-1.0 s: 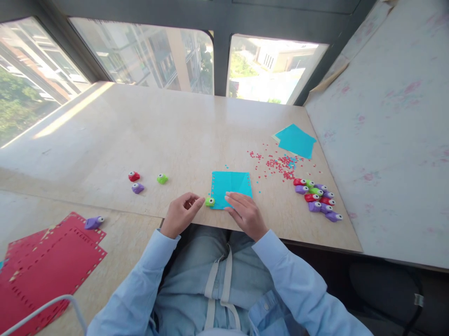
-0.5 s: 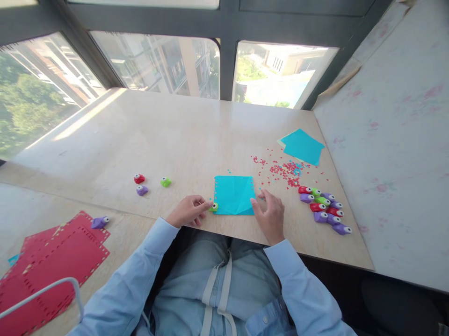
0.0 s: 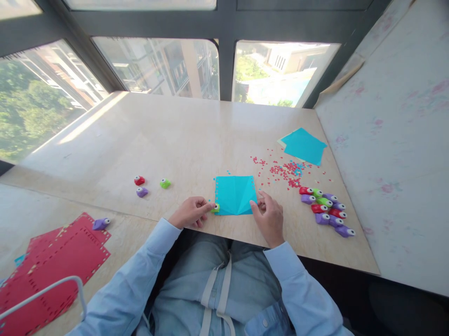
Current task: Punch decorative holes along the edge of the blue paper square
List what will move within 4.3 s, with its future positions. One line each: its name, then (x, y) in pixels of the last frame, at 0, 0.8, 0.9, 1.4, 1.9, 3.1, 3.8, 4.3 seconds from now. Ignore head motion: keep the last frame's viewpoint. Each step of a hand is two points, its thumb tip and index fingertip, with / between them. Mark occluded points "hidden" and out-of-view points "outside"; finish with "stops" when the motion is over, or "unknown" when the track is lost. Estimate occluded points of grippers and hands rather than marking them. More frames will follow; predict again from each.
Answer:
green craft hole punch: (215, 208) (218, 207) (218, 207) (218, 207) (219, 206) (217, 207) (212, 206) (171, 203)
left hand: (219, 204)/(208, 212) (223, 205)/(209, 215) (223, 205)/(210, 216) (225, 207)/(213, 214) (227, 208)/(213, 213) (227, 208)/(214, 211) (210, 210)/(215, 204) (172, 206)/(174, 198)

